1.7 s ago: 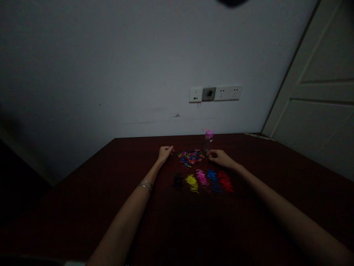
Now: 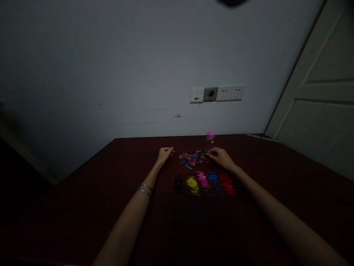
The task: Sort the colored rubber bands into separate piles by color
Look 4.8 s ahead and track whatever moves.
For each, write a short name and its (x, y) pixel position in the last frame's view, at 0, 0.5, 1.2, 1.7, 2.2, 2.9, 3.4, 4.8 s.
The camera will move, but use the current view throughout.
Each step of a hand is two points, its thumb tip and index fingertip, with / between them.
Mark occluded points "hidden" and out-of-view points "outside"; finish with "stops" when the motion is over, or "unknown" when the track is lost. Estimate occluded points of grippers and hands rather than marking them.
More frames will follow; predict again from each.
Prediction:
yellow rubber band: (205, 154) (204, 150) (192, 173) hidden hidden hidden hidden hidden
red rubber band: hidden hidden hidden hidden hidden hidden (181, 161) (224, 176)
left hand: (173, 147)/(174, 153) (174, 147)/(174, 153) (173, 148)/(174, 153) (173, 147)/(174, 153) (173, 147)/(174, 153) (177, 152)/(177, 155) (180, 164)/(180, 163) (221, 175)/(223, 176)
right hand: (209, 155)/(208, 155) (209, 149)/(208, 150) (195, 173)/(194, 174) (196, 173)/(193, 174) (214, 154)/(215, 158) stops

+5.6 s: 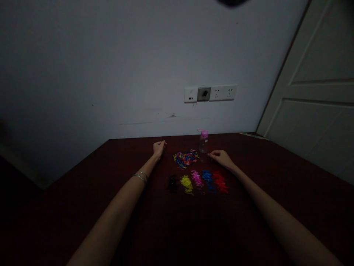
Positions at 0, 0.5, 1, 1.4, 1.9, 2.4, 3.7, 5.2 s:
yellow rubber band: hidden hidden (197, 156) (197, 156) (197, 154) (198, 148) hidden hidden
left hand: (165, 141)/(167, 144) (164, 144)/(166, 148) (164, 145)/(166, 149) (164, 145)/(166, 149) (164, 146)/(166, 149) (160, 144)/(163, 148) (165, 146)/(167, 150) (174, 153)/(174, 153)
right hand: (209, 154)/(210, 158) (205, 157)/(204, 157) (201, 158)/(198, 154) (201, 158)/(197, 154) (202, 155)/(198, 150) (203, 150)/(201, 144) (196, 165)/(191, 163) (208, 159)/(206, 159)

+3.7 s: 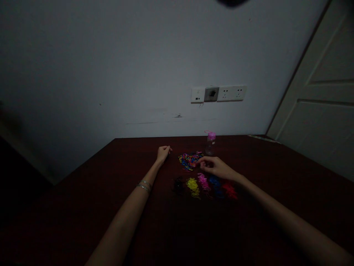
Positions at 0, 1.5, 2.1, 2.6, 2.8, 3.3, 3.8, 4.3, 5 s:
yellow rubber band: hidden (181, 154) (182, 152) (180, 149) (182, 149) (188, 150) (188, 150) (191, 171) hidden
left hand: (170, 146)/(172, 151) (179, 154)/(179, 154) (179, 152)/(179, 152) (177, 151)/(178, 152) (178, 151)/(179, 152) (183, 151)/(185, 153) (184, 151)/(186, 153) (186, 170)/(188, 173) (186, 174)/(188, 177)
right hand: (202, 168)/(198, 165) (215, 161)/(212, 161) (215, 162)/(212, 161) (215, 162)/(212, 161) (208, 159)/(206, 158) (187, 155)/(187, 158) (193, 155)/(192, 152) (208, 154)/(206, 154) (207, 162)/(203, 161)

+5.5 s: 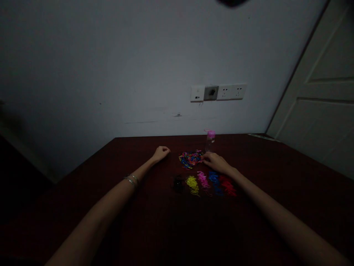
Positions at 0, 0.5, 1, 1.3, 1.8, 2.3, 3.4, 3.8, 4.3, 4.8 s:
pink rubber band: (202, 161) (201, 160) (201, 159) (202, 157) (199, 169) hidden hidden hidden hidden hidden
red rubber band: hidden hidden hidden hidden hidden hidden hidden (183, 163) (185, 157) (186, 156)
left hand: (169, 151)/(171, 153) (171, 148)/(173, 149) (170, 147)/(172, 149) (169, 146)/(171, 149) (169, 146)/(171, 149) (171, 147)/(172, 150) (182, 166)/(182, 165) (180, 166)/(182, 167) (183, 158)/(184, 158) (183, 154)/(185, 155)
right hand: (204, 161)/(202, 161) (204, 159)/(203, 160) (205, 158)/(203, 159) (206, 156)/(205, 158) (202, 167)/(202, 169) (204, 162)/(204, 163) (213, 156)/(212, 159) stops

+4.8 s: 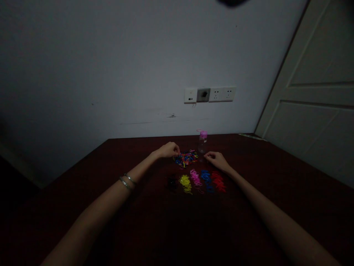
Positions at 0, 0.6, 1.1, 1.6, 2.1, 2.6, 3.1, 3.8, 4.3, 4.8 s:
red rubber band: (180, 156) (187, 154) (186, 157) (194, 159) (217, 169) (216, 172) hidden hidden hidden hidden
left hand: (177, 154)/(179, 155) (186, 155)/(188, 156) (183, 156)/(186, 158) (190, 159)/(193, 160) (212, 168)/(213, 169) (190, 146)/(188, 148) (162, 144)/(163, 147) stops
right hand: (205, 157)/(204, 159) (188, 161)/(185, 156) (194, 156)/(191, 156) (208, 150)/(208, 145) (212, 151)/(210, 149) (211, 152)/(210, 152) (209, 156)/(207, 155) (200, 162)/(198, 160) (198, 160)/(198, 160) (201, 157)/(200, 158)

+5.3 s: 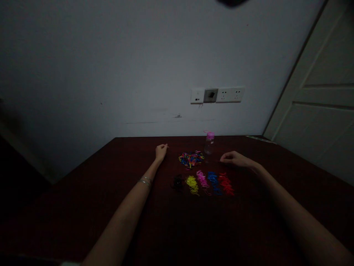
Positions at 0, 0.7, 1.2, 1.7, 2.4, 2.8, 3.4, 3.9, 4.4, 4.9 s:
yellow rubber band: hidden hidden hidden (179, 158) (179, 158) (179, 155) (183, 156) (190, 177) hidden hidden
left hand: (167, 144)/(169, 148) (168, 145)/(169, 148) (171, 148)/(171, 150) (176, 154)/(176, 156) (179, 159)/(179, 159) (177, 153)/(177, 154) (180, 154)/(182, 155) (188, 175)/(190, 176) (190, 171)/(191, 171) (170, 150)/(169, 150)
right hand: (221, 161)/(221, 164) (222, 161)/(222, 163) (217, 155)/(218, 159) (216, 157)/(216, 159) stops

